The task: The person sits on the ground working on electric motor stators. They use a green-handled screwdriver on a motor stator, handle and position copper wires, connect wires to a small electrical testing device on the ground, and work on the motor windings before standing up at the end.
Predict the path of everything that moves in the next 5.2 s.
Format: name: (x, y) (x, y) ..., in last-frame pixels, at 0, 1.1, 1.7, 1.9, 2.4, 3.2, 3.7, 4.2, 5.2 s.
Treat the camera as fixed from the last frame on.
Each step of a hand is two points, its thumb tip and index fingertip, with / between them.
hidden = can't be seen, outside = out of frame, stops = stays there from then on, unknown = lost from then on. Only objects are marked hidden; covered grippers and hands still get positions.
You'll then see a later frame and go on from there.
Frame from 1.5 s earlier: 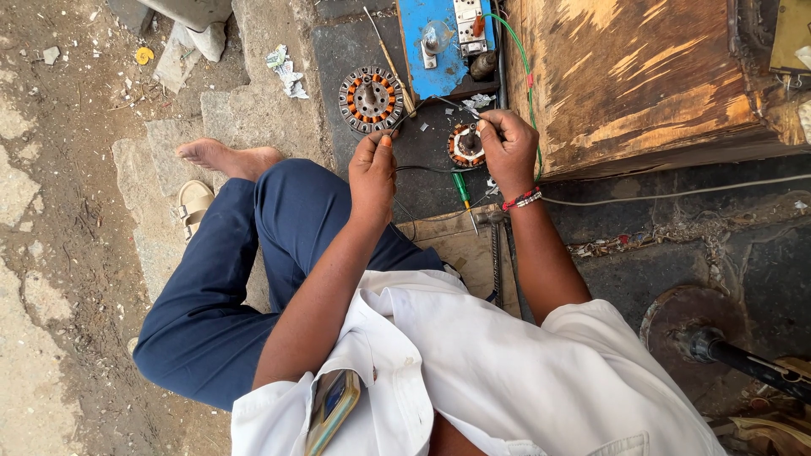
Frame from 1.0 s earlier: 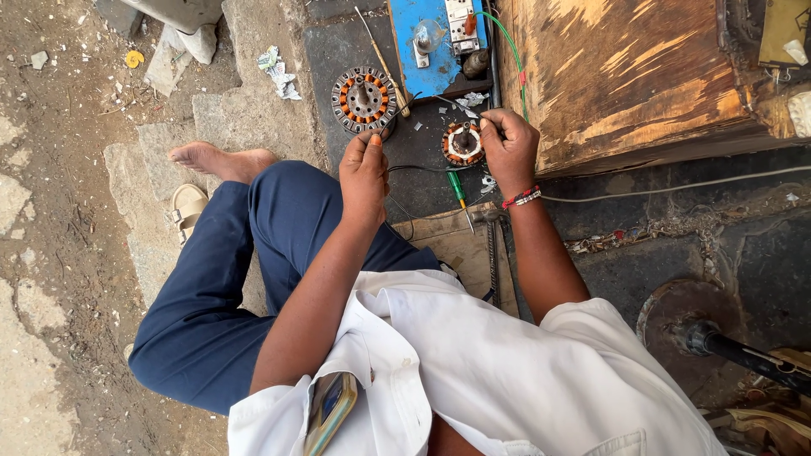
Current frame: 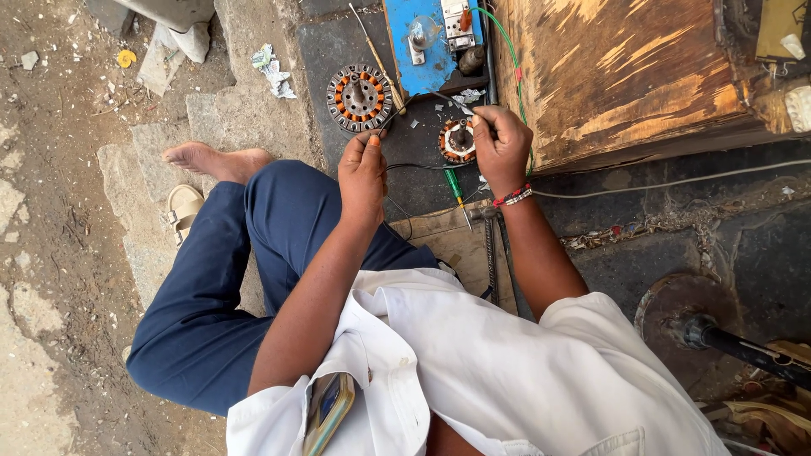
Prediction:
black test lead wire: (384, 124) (380, 125) (364, 122) (363, 115) (365, 87) (368, 114) (392, 120) (389, 124) (403, 119)
black test lead wire: (459, 105) (453, 110) (454, 109) (462, 104) (472, 69) (469, 95) (446, 109) (440, 107) (432, 113)
left hand: (375, 138)/(386, 134) (374, 135)/(385, 132) (361, 130)/(374, 128) (357, 125)/(369, 126) (362, 93)/(375, 88) (364, 121)/(377, 124) (389, 133)/(398, 135) (383, 136)/(392, 136) (422, 121)/(426, 125)
right hand: (475, 117)/(476, 112) (464, 123)/(466, 117) (467, 120)/(469, 115) (477, 114)/(478, 107) (480, 85)/(482, 77) (480, 108)/(482, 100) (451, 123)/(455, 117) (446, 120)/(449, 115) (441, 130)/(446, 123)

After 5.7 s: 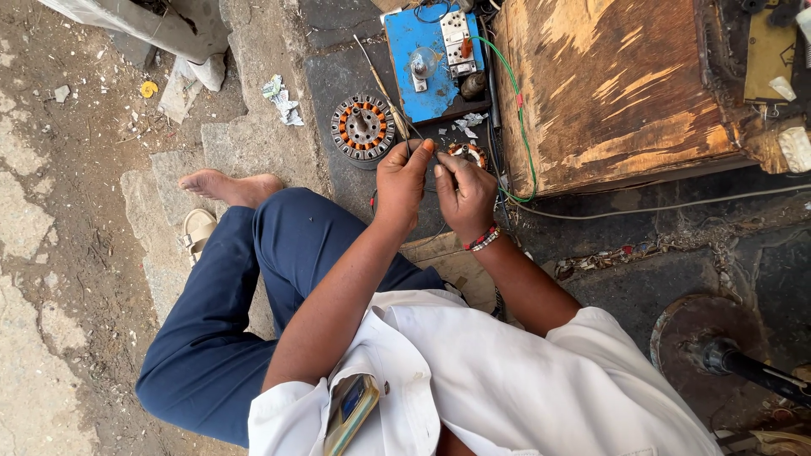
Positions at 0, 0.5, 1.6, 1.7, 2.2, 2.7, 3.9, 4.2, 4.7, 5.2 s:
black test lead wire: (408, 144) (398, 139) (380, 156) (385, 157) (385, 158) (386, 157) (438, 135) (439, 132) (432, 150) (433, 153)
black test lead wire: (422, 139) (409, 136) (394, 151) (398, 152) (398, 153) (399, 152) (451, 131) (472, 136) (498, 128) (493, 133)
left hand: (427, 144)/(433, 151) (413, 145)/(422, 156) (398, 166)/(409, 174) (400, 165)/(411, 175) (402, 166)/(412, 176) (403, 167)/(414, 176) (449, 146)/(455, 158) (451, 141)/(445, 157) (429, 168)/(431, 155) (428, 170)/(433, 157)
right hand: (442, 164)/(444, 154) (512, 70)/(515, 60) (477, 40)/(474, 36) (473, 49)/(472, 45) (473, 56)/(492, 39) (472, 59)/(489, 45) (466, 165)/(455, 168) (476, 160)/(475, 162) (512, 144)/(514, 140) (507, 146)/(507, 142)

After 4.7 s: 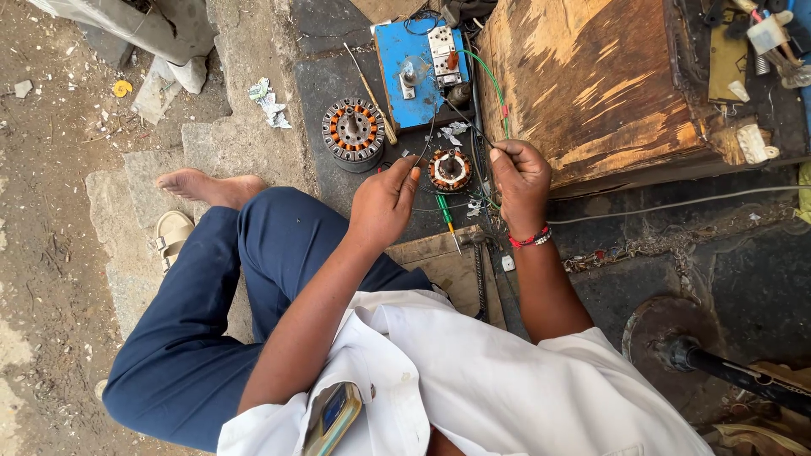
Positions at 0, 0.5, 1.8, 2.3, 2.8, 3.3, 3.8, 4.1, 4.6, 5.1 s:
black test lead wire: (421, 155) (421, 157) (385, 161) (370, 166) (372, 163) (373, 151) stops
black test lead wire: (482, 137) (477, 142) (479, 140) (412, 134) (418, 137) (417, 140) (414, 141) (415, 140) stops
left hand: (418, 171)/(419, 160) (417, 173)/(421, 161) (389, 171)/(400, 166) (372, 176)/(384, 172) (375, 169)/(386, 166) (373, 149)/(381, 158) (372, 155)/(382, 164) stops
right hand: (495, 153)/(496, 148) (489, 155)/(489, 150) (485, 150)/(486, 147) (421, 138)/(422, 139) (426, 142)/(426, 143) (424, 146)/(424, 145) (422, 147)/(422, 147) (422, 146)/(422, 146) (425, 143)/(424, 142) (428, 143)/(428, 142)

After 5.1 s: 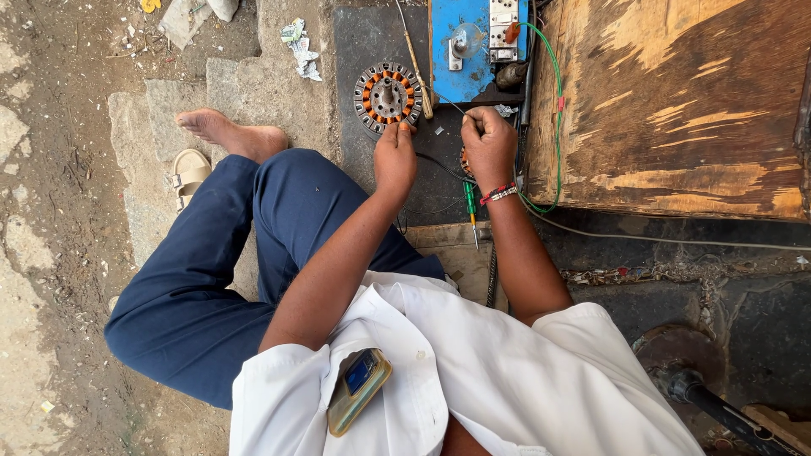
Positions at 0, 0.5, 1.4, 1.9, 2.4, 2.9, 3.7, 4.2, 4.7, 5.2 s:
black test lead wire: (402, 120) (401, 119) (401, 120) (405, 121) (404, 122) (402, 120) (412, 122) (450, 133) (462, 141) (453, 141)
black test lead wire: (459, 109) (453, 109) (451, 112) (451, 112) (450, 112) (449, 113) (463, 106) (483, 129) (494, 136) (507, 130)
left hand: (404, 123)/(413, 132) (404, 123)/(413, 133) (404, 124)/(411, 135) (408, 125)/(413, 136) (408, 126)/(413, 138) (406, 124)/(412, 135) (415, 127)/(421, 138) (453, 145)/(461, 149) (464, 158)/(470, 150) (451, 159)/(458, 149)
right hand: (466, 117)/(467, 116) (461, 118)/(460, 117) (457, 117)/(457, 118) (458, 117)/(457, 118) (458, 119)/(457, 119) (458, 120)/(456, 121) (472, 115)/(471, 114) (493, 147)/(491, 144) (501, 154)/(497, 152) (515, 144)/(517, 141)

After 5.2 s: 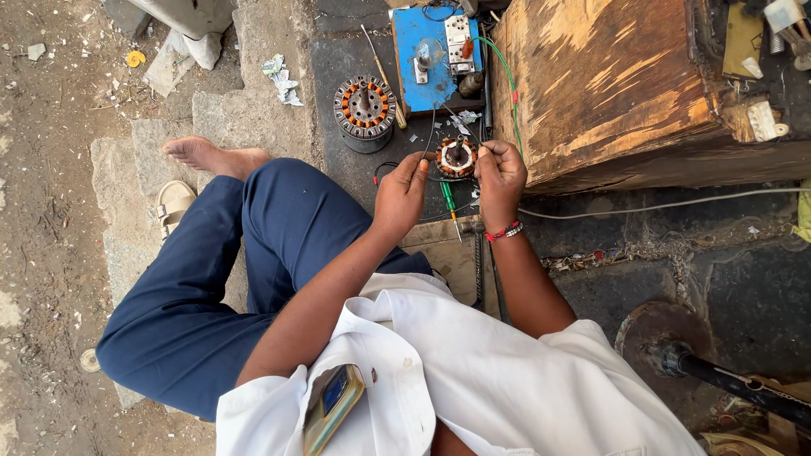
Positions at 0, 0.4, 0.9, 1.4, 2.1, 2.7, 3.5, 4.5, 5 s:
black test lead wire: (427, 148) (429, 151) (428, 154) (428, 153) (436, 141) (407, 144) (399, 163) stops
black test lead wire: (474, 138) (478, 139) (474, 143) (473, 143) (447, 142) (415, 140) (409, 159) stops
green wire with orange-red plug: (514, 91) (514, 91) (514, 91) (514, 91) (514, 91) (514, 91) (514, 91) (491, 180) (494, 187)
left hand: (427, 163)/(432, 157) (429, 164)/(432, 155) (429, 167)/(432, 159) (427, 165)/(432, 158) (450, 149)/(451, 162) (419, 151)/(428, 163) (414, 169)/(424, 180) stops
right hand: (483, 150)/(484, 147) (486, 150)/(487, 146) (483, 153)/(483, 149) (483, 154)/(485, 151) (452, 162)/(457, 158) (488, 96)/(493, 87) (469, 80)/(477, 77) (465, 74)/(469, 75) (469, 63)/(471, 66)

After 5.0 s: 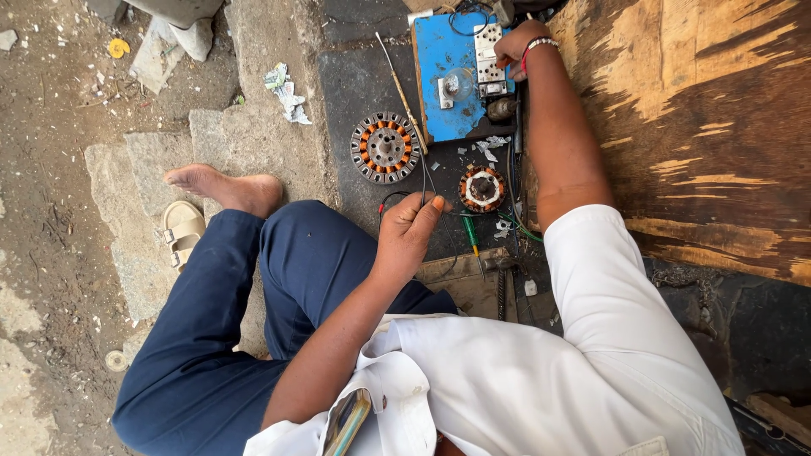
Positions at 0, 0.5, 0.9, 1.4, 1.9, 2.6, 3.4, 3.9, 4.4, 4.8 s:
black test lead wire: (423, 194) (414, 191) (381, 197) (431, 205) (448, 224) (425, 221) (448, 236) (453, 241) (461, 255) (461, 257)
black test lead wire: (433, 189) (427, 185) (397, 194) (446, 204) (460, 220) (453, 233) (459, 267) (459, 270) (452, 274) (437, 278)
green wire with orange-red plug: (522, 223) (518, 209) (517, 234) (543, 309) (630, 292) stops
left hand: (438, 202)/(448, 211) (429, 197)/(442, 206) (399, 206)/(410, 215) (444, 217)/(450, 230) (449, 246)/(451, 254) (441, 244)/(440, 251) (443, 267)/(443, 269) (444, 273)/(445, 272) (441, 281)/(440, 275) (446, 280)/(438, 268)
right hand: (494, 55)/(496, 58) (503, 65)/(519, 74) (512, 223)/(516, 225) (534, 236)/(539, 232) (479, 216)/(457, 206) (464, 240)/(457, 220) (470, 275)/(478, 270) (511, 230)/(515, 210) (504, 231)/(501, 220) (509, 246)/(512, 239)

